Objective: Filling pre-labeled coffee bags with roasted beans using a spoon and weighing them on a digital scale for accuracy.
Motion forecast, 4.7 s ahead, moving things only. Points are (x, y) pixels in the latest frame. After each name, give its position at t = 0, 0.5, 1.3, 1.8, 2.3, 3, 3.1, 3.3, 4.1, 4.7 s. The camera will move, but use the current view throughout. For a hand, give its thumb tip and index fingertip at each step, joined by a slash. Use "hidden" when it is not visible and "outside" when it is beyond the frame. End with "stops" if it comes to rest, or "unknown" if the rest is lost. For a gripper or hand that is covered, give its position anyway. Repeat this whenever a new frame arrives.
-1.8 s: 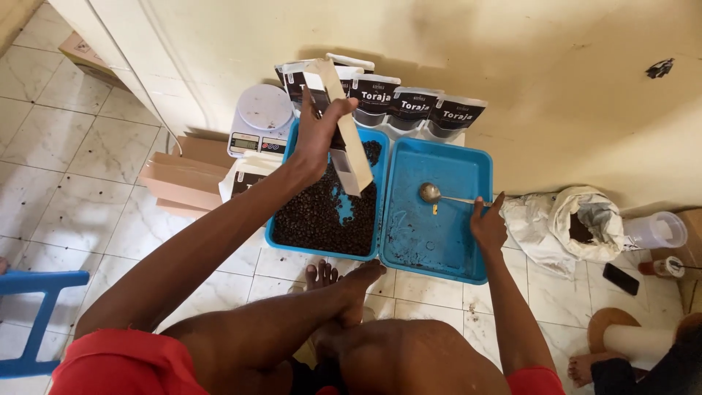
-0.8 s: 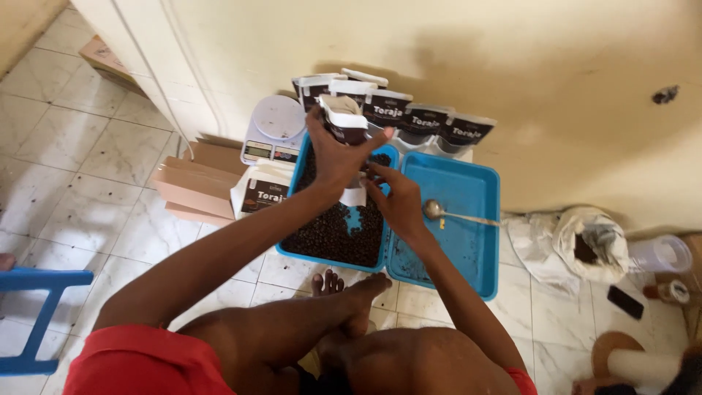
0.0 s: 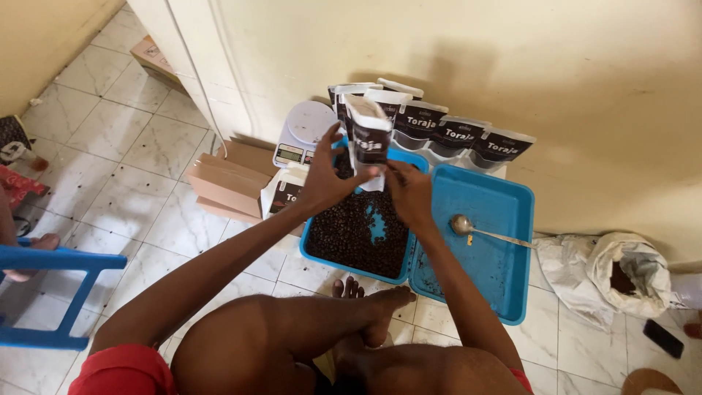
black and white Toraja coffee pouch: (370, 143) (334, 147) (301, 97) stops
left hand: (379, 173)/(339, 124) (319, 135)/(315, 122) (287, 102)/(288, 98) (286, 128)/(265, 105) (255, 196)/(268, 179) (375, 186)/(370, 178) (382, 189)/(381, 187) (414, 178)/(433, 178) (423, 290)/(442, 252) (300, 185)/(325, 177)
right hand: (383, 171)/(384, 167) (361, 162)/(357, 159) (419, 159)/(420, 151) (435, 169)/(434, 162) (435, 211)/(432, 219) (479, 203)/(432, 174) (500, 209)/(460, 167) (424, 208)/(424, 174) (487, 186)/(443, 182) (501, 128)/(449, 159)

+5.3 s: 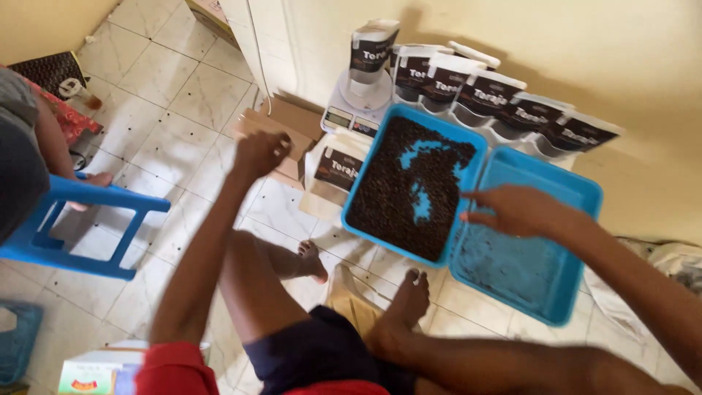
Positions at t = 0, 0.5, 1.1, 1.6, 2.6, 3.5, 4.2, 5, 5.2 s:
left hand: (287, 154)/(290, 146) (347, 133)/(338, 103) (368, 123)/(366, 107) (374, 124)/(371, 105) (376, 135)/(373, 114) (373, 140)/(378, 119) (373, 138)/(378, 116) stops
right hand: (473, 227)/(468, 205) (468, 235)/(467, 225) (471, 238)/(469, 234) (468, 249)/(468, 247) (473, 258)/(475, 252) (469, 251)/(472, 244) stops

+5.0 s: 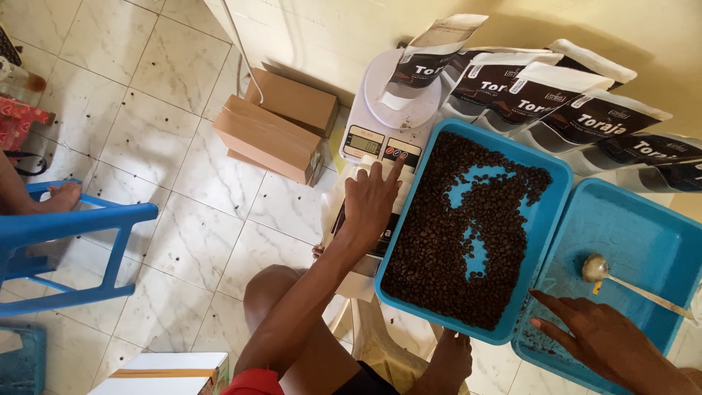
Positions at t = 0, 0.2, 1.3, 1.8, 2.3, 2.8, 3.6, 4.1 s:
black and white Toraja coffee pouch: (424, 64) (424, 64) (422, 40) (489, 256) (515, 291) (515, 302) (539, 331) (533, 331)
left hand: (395, 183)/(397, 151) (394, 180)/(394, 150) (393, 77)/(387, 63) (523, 346)/(510, 315) (565, 383)/(571, 378) (537, 391)/(532, 372) outside/(583, 394) outside/(578, 387)
right hand: (539, 323)/(535, 297) (538, 324)/(536, 299) (538, 320)/(536, 283) (675, 347)/outside (645, 325)/(626, 339) (593, 343)/(611, 279) (579, 360)/(578, 350) (577, 351)/(563, 336)

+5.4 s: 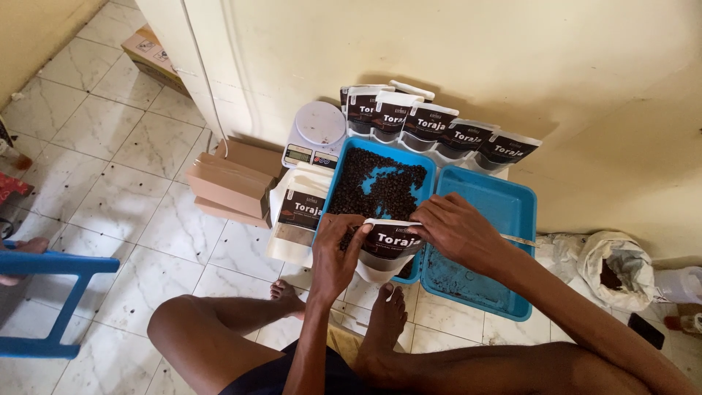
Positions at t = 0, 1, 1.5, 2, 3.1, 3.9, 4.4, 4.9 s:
black and white Toraja coffee pouch: (387, 248) (390, 251) (383, 235) (393, 216) (399, 217) (485, 79) (450, 107) (445, 116)
left hand: (367, 229)/(365, 227) (360, 226)/(360, 226) (347, 217)/(348, 217) (361, 220)/(358, 215) (368, 216)/(373, 208) (246, 187)/(213, 161) (244, 187)/(200, 166) (253, 195)/(215, 170)
right hand: (412, 228)/(421, 224) (415, 224)/(438, 231) (432, 223)/(421, 214) (433, 220)/(422, 216) (445, 209)/(434, 200) (520, 62)/(520, 56) (474, 99)/(475, 95) (460, 116)/(459, 113)

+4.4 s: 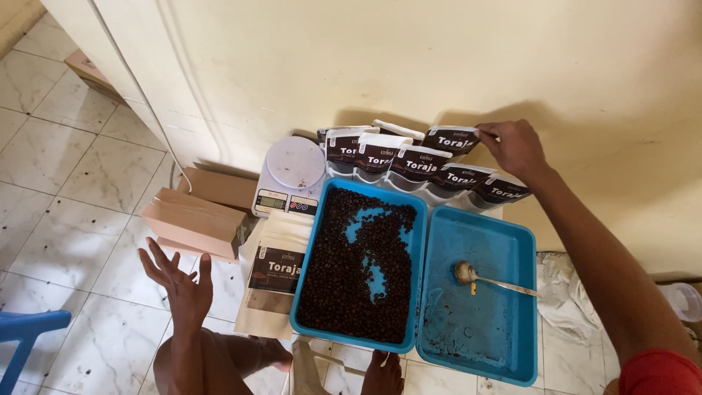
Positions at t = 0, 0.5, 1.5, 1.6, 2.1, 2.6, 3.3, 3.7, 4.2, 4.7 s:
black and white Toraja coffee pouch: (274, 280) (274, 280) (274, 280) (274, 280) (274, 280) (274, 280) (274, 280) (274, 280) (274, 280) (295, 258)
left hand: (212, 258)/(151, 242) (224, 266)/(171, 243) (234, 229)/(229, 206) (237, 227)/(234, 206) (225, 225)/(228, 208) (227, 225)/(229, 208) (237, 293)/(227, 229) (287, 326)/(275, 269) (286, 313)/(273, 258) (273, 283)/(266, 272)
right hand: (479, 135)/(479, 129) (462, 152)/(460, 146) (388, 212)/(386, 193) (366, 222)/(354, 201) (313, 224)/(321, 206) (315, 229)/(321, 205) (427, 322)/(418, 283) (470, 333)/(463, 296) (467, 352)/(458, 311) (451, 321)/(440, 281)

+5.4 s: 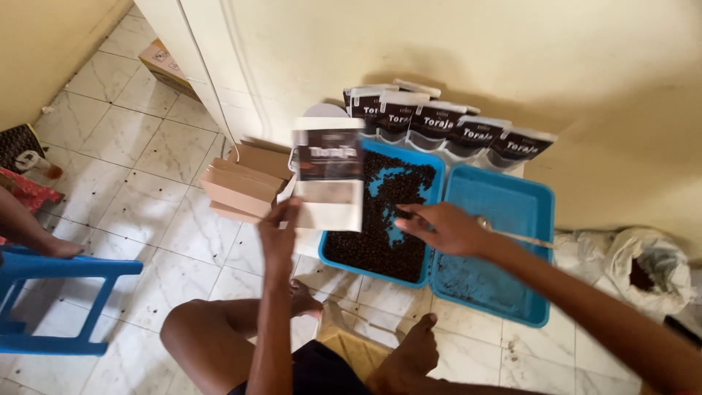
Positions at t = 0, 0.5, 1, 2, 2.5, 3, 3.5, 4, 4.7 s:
black and white Toraja coffee pouch: (329, 174) (394, 211) (392, 246) (303, 224) (275, 229) (290, 220) (287, 224) (297, 226) (327, 232)
long metal spoon: (508, 234) (508, 234) (508, 234) (508, 234) (480, 226) (465, 225) (423, 173) (386, 203) (379, 223)
left hand: (307, 202)/(309, 202) (397, 220)/(351, 185) (407, 250)/(386, 195) (309, 219)/(281, 215) (314, 218)/(268, 199) (325, 225)/(279, 198) (314, 239)/(276, 209) (323, 239)/(282, 207) (346, 251)/(316, 212)
right hand: (401, 216)/(397, 211) (413, 251)/(432, 270) (392, 306)/(434, 221) (453, 240)/(443, 220) (508, 230)/(510, 223) (490, 222)/(498, 219) (443, 184)/(443, 180) (405, 217)/(404, 214) (409, 234)/(400, 223)

